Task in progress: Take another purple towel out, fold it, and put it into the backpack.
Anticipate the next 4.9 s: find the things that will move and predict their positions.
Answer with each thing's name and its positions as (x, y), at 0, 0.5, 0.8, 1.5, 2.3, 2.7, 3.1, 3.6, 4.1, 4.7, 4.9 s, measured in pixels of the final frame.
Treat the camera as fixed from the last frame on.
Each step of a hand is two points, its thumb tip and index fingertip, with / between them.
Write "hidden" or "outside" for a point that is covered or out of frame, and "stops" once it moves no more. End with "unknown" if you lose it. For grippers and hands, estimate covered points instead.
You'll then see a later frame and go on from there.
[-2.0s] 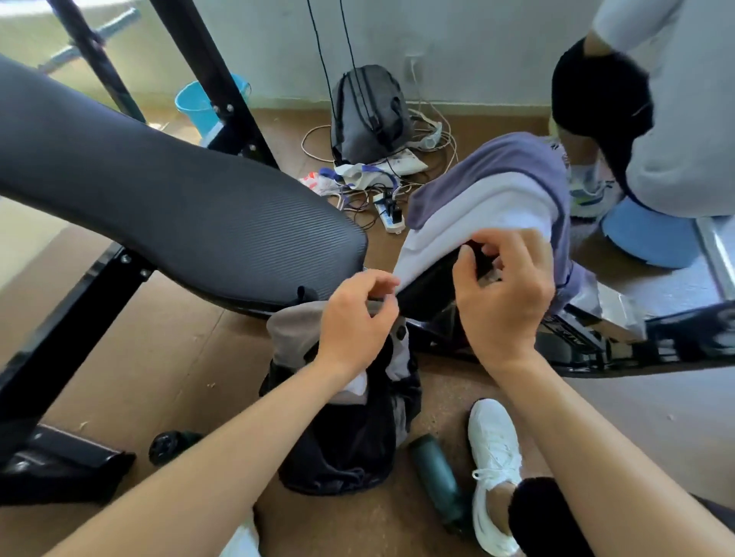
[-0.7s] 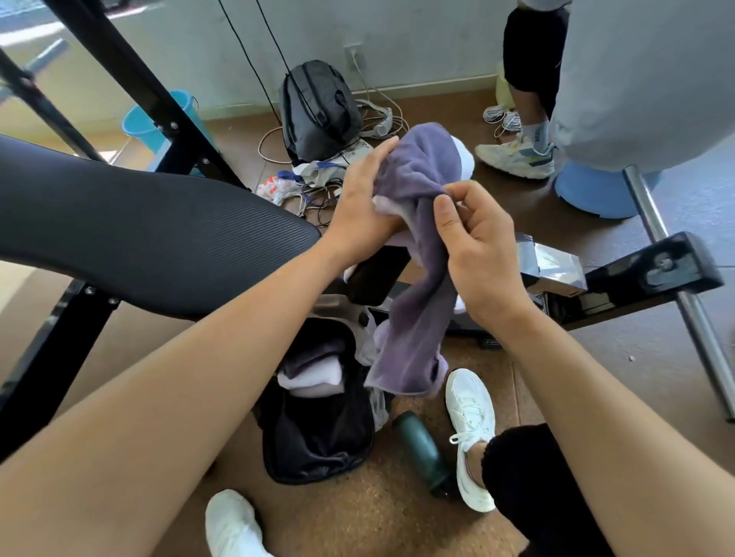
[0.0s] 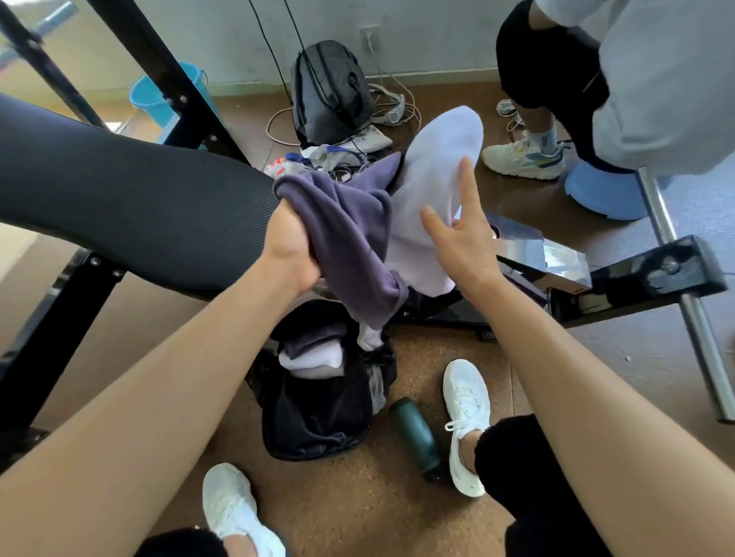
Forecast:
purple towel: (369, 292) (286, 367) (242, 465) (315, 470) (283, 502) (298, 461) (307, 442) (285, 395) (290, 409) (281, 417) (275, 419)
white towel: (431, 195) (342, 289) stops
right hand: (424, 210)/(465, 160) (362, 295)/(374, 267) (281, 416)/(297, 404) (308, 412)/(297, 410) (306, 445)/(321, 442) (308, 408)/(299, 411) (340, 329)/(358, 340) (383, 326)/(392, 333) (337, 345)/(344, 354) (284, 391)/(291, 384) (274, 405)/(269, 378)

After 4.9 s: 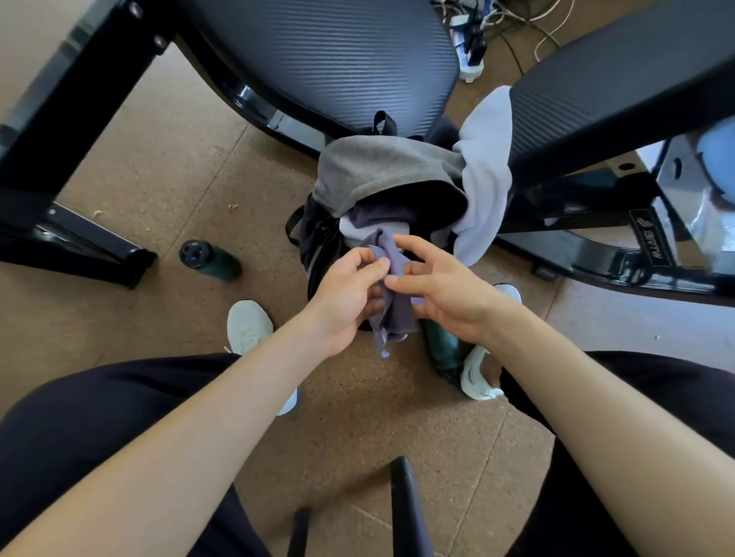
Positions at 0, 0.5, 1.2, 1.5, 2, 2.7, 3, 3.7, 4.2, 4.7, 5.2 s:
purple towel: (393, 296) (389, 294) (392, 308) (413, 327) (425, 351) (423, 319) (432, 308) (448, 294) (422, 315) (405, 274) (406, 275)
left hand: (384, 264)/(394, 268) (378, 254)/(382, 257) (367, 264)/(355, 276) (394, 303)/(397, 273) (385, 314)/(397, 308) (324, 301)/(326, 300) (323, 301)/(324, 294) (345, 334)/(401, 356) (311, 285)/(351, 281) (333, 263)/(328, 230) (315, 237)/(316, 250)
right hand: (386, 280)/(379, 248) (395, 276)/(389, 248) (410, 283)/(395, 272) (427, 299)/(412, 288) (459, 329)/(442, 319) (505, 274)/(491, 268) (517, 253)/(511, 249) (530, 226)/(526, 224) (517, 242)/(513, 245) (518, 245)/(517, 231) (494, 225)/(512, 255)

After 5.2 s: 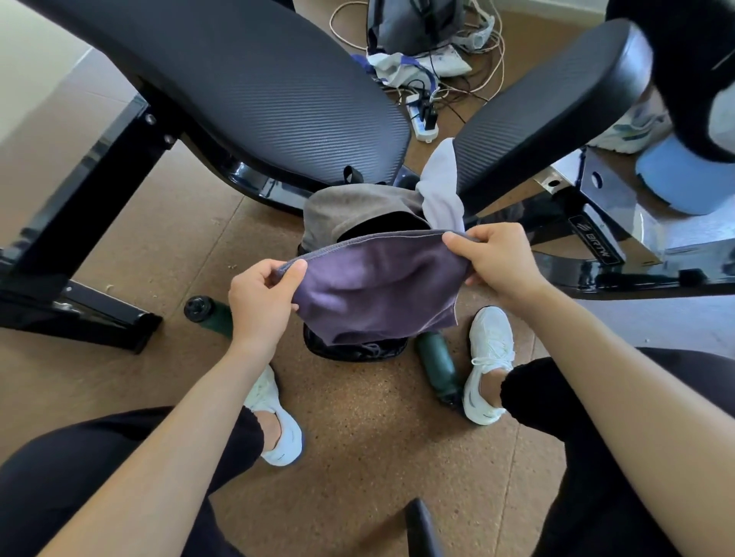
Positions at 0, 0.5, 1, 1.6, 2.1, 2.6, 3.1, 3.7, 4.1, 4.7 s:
purple towel: (379, 287) (374, 307) (383, 305) (377, 310) (396, 323) (348, 303) (316, 305) (325, 288) (329, 285) (333, 286)
left hand: (299, 263)/(300, 274) (368, 284)/(370, 295) (327, 271)/(328, 276) (327, 285)/(344, 275) (399, 298)/(389, 282) (300, 233)/(307, 238) (215, 255)/(227, 278) (214, 252)/(228, 266) (210, 253)/(226, 271) (229, 247)/(240, 281)
right hand: (445, 236)/(468, 261) (386, 287)/(386, 286) (390, 282)/(388, 276) (410, 283)/(403, 280) (390, 295)/(392, 284) (396, 335)/(392, 328) (410, 314)/(405, 291) (420, 264)/(421, 273) (437, 254)/(424, 256) (429, 268)/(424, 274)

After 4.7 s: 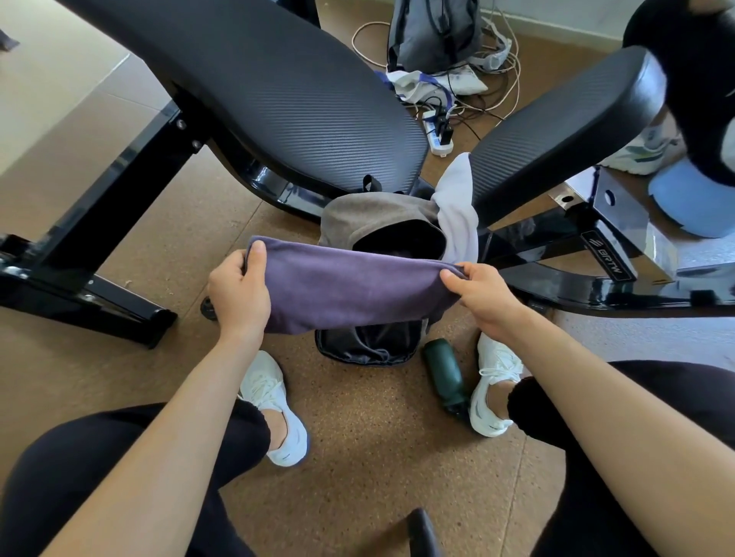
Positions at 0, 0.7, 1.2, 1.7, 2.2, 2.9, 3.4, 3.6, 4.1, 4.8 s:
purple towel: (350, 287) (373, 299) (391, 310) (406, 314) (399, 292) (408, 291) (408, 297) (394, 303) (366, 310) (394, 263)
left hand: (255, 244)/(263, 277) (271, 253)/(274, 288) (380, 270)/(373, 287) (371, 258)/(399, 284) (385, 281)/(387, 278) (375, 309)/(393, 274) (404, 330)/(403, 280) (404, 317)/(397, 272) (376, 319)/(370, 291) (389, 291)/(400, 262)
right hand: (443, 274)/(438, 280) (461, 253)/(463, 264) (405, 262)/(406, 268) (387, 288)/(400, 271) (428, 263)/(420, 251) (420, 273)/(420, 276) (415, 283)/(422, 272) (414, 289)/(410, 279) (411, 274)/(411, 255) (431, 225)/(411, 200)

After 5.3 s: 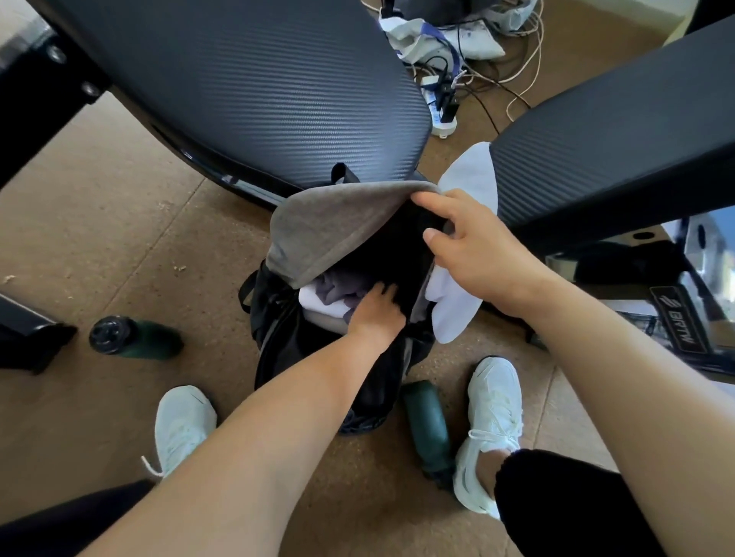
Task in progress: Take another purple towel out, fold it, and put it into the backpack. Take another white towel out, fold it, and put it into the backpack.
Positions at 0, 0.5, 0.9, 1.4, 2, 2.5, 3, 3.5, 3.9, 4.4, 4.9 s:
purple towel: (358, 301) (363, 303) (368, 304) (374, 307) stops
white towel: (466, 212) (466, 212) (466, 212) (468, 233) (397, 382) (316, 551) (369, 458) (419, 372) (375, 426) (404, 427) (417, 364)
left hand: (378, 326)/(388, 314) (373, 333)/(396, 314) (434, 258)/(447, 237) (481, 212)/(458, 200) (432, 374)/(494, 336) (292, 506)/(311, 495) (360, 472)/(350, 426) (312, 392)/(329, 398) (353, 423)/(348, 418) (304, 414)/(320, 417) (298, 384)/(306, 396)
right hand: (431, 224)/(411, 186) (451, 246)/(427, 233) (477, 287)/(469, 248) (494, 277)/(460, 255) (520, 356)/(557, 279) outside (363, 447)/(423, 472) (600, 274)/(609, 318) (451, 417)/(416, 341) (427, 361)/(450, 390) (532, 302)/(527, 323)

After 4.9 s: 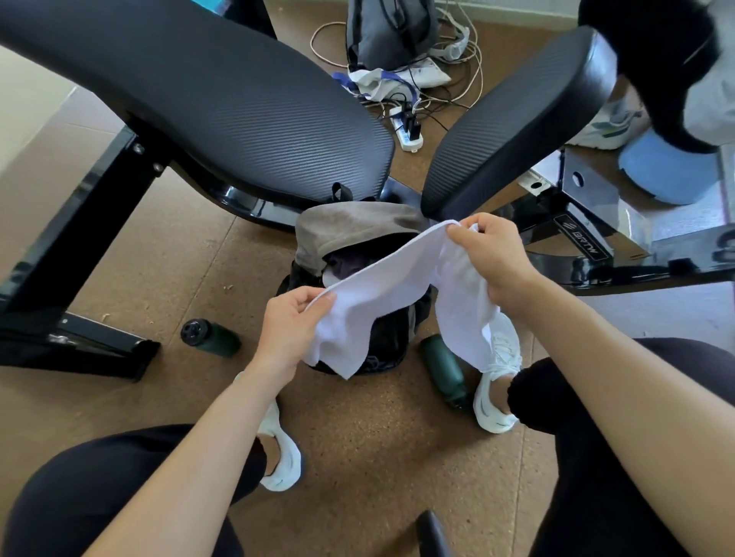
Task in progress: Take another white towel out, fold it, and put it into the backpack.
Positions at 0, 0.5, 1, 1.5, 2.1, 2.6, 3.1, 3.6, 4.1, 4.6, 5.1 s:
white towel: (400, 281) (376, 323) (360, 319) (361, 320) (377, 339) (356, 330) (325, 328) (340, 323) (355, 345) (367, 346) (378, 301)
left hand: (332, 293)/(337, 301) (361, 293)/(373, 300) (356, 294)/(367, 293) (350, 327)/(376, 288) (370, 326)/(372, 289) (307, 280)/(317, 274) (250, 282)/(258, 287) (245, 284)/(254, 272) (267, 287)/(276, 273) (359, 313)/(361, 304) (393, 341)/(391, 330)
right hand: (449, 225)/(451, 239) (387, 284)/(377, 282) (369, 320)/(356, 285) (363, 317)/(372, 299) (362, 305)/(385, 303) (393, 336)/(398, 322) (409, 339)/(393, 309) (397, 308)/(381, 287) (405, 336)/(365, 293) (391, 309)/(382, 300) (388, 304)/(380, 263)

